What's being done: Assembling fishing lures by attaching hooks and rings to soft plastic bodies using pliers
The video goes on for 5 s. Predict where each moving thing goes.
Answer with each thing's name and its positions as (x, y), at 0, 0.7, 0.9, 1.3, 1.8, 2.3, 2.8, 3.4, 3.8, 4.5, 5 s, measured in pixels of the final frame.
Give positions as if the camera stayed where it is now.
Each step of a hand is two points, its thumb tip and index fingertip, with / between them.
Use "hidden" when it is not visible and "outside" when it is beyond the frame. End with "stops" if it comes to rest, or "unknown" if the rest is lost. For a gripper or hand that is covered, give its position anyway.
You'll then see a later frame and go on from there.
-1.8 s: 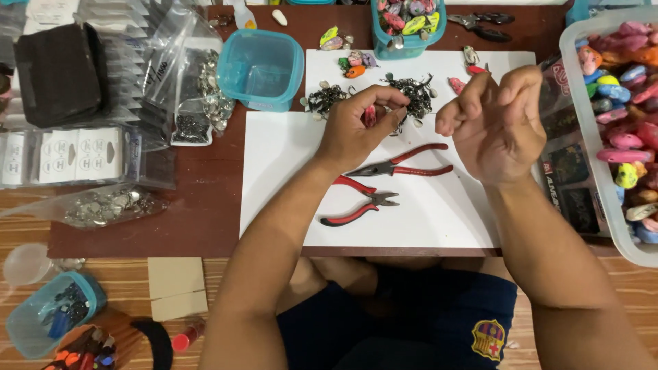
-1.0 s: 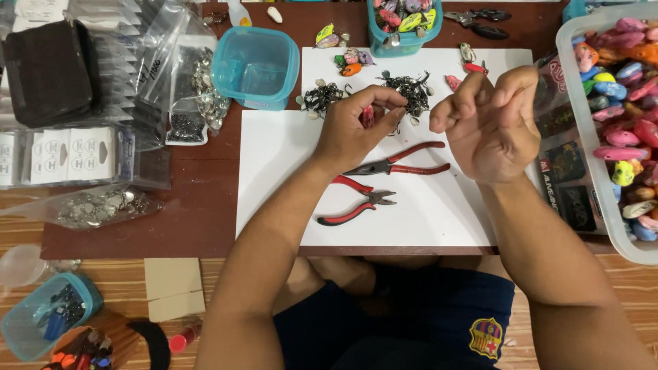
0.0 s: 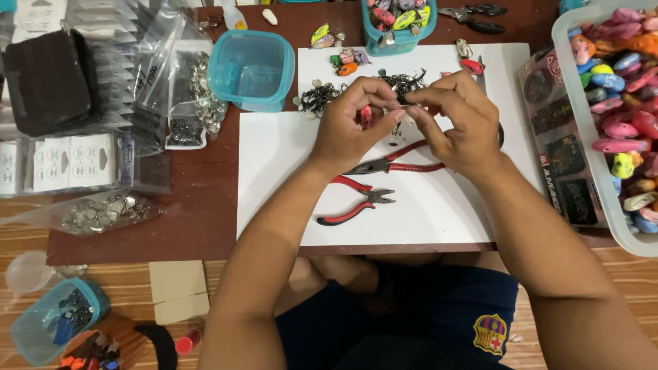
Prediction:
red soft lure body: (365, 115) (364, 115) (363, 109) (362, 96) (361, 80) (382, 82) (373, 78) (390, 93) (394, 97) stops
metal hook with spinner blade: (398, 125) (400, 118) (387, 107) (389, 107) (392, 108) (395, 109) (393, 109) (396, 111) hidden hidden hidden
left hand: (400, 115)/(393, 101) (397, 110)/(402, 109) (407, 116)/(408, 101) (389, 100)/(388, 98) (377, 91)/(363, 53) (374, 87)/(382, 59) (357, 86)/(369, 60) (370, 90)/(390, 72) (378, 94)/(396, 76) (387, 100)/(401, 88) (386, 98)/(400, 86)
right hand: (410, 103)/(409, 94) (411, 113)/(413, 106) (415, 108)/(415, 101) (444, 88)/(456, 80) (455, 78)/(460, 74) (417, 101)/(415, 96) (409, 112)/(412, 98) (405, 111)/(409, 100) (405, 110)/(410, 101) (403, 112)/(407, 107) (400, 111)/(404, 107)

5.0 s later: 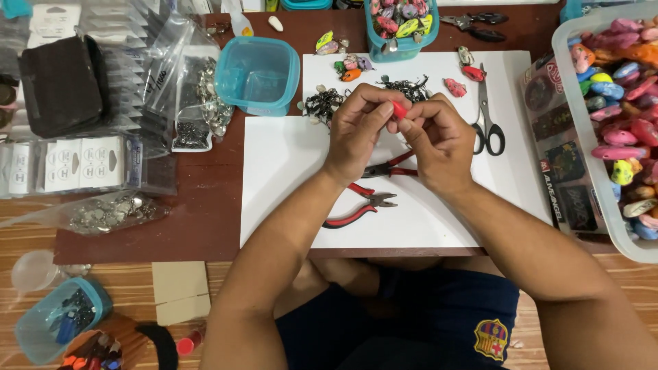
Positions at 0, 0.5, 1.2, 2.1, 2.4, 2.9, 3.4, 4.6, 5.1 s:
red soft lure body: (398, 110) (402, 105) (382, 89) (393, 93) (410, 109) (401, 109) (400, 106) (396, 112) (395, 115)
metal hook with spinner blade: hidden hidden (386, 111) hidden hidden (376, 127) hidden (378, 126) (375, 124)
left hand: (386, 107)/(400, 97) (391, 105)/(406, 93) (366, 87)/(383, 66) (395, 103)/(392, 73) (410, 118)/(415, 96) (403, 117)/(407, 99) (397, 112)/(403, 99) (403, 117)/(403, 104) (404, 118)/(402, 106)
right hand: (400, 120)/(404, 116) (397, 116)/(400, 110) (389, 122)/(389, 113) (398, 118)/(401, 108) (419, 105)/(424, 97) (470, 85)/(472, 84) (409, 105)/(407, 102) (413, 108)/(413, 106) (410, 108)/(409, 109)

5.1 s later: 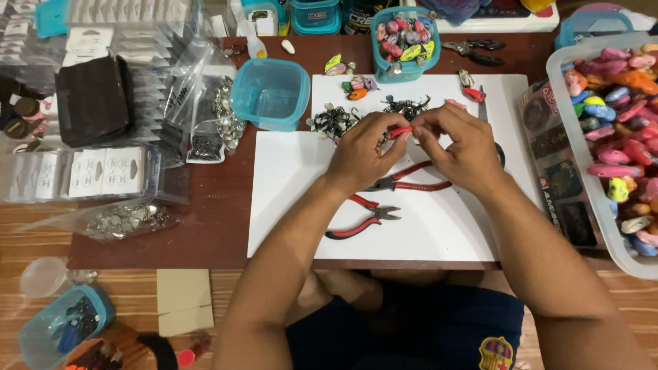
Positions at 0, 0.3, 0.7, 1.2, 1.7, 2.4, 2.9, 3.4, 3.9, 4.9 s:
red soft lure body: (400, 132) (399, 130) (397, 127) (400, 132) (395, 134) (394, 138) (393, 137) (412, 123) (413, 122) (429, 129)
metal hook with spinner blade: (382, 139) (380, 138) (378, 136) (380, 138) (376, 141) (374, 140) (373, 138) (392, 126) (398, 124) (415, 133)
left hand: (409, 135)/(407, 123) (407, 133)/(406, 125) (404, 131)/(404, 123) (406, 139)/(406, 128) (405, 138)/(401, 131) (405, 145)/(401, 136) (400, 141)/(396, 135) (403, 139)/(394, 100) (394, 130)/(394, 118) (403, 147)/(399, 119)
right hand: (415, 125)/(414, 126) (418, 125)/(421, 125) (417, 123)/(416, 123) (414, 129)/(416, 126) (417, 131)/(416, 130) (422, 136)/(422, 143) (429, 137)/(429, 141) (419, 126)/(416, 117) (418, 124)/(417, 114) (421, 134)/(423, 126)

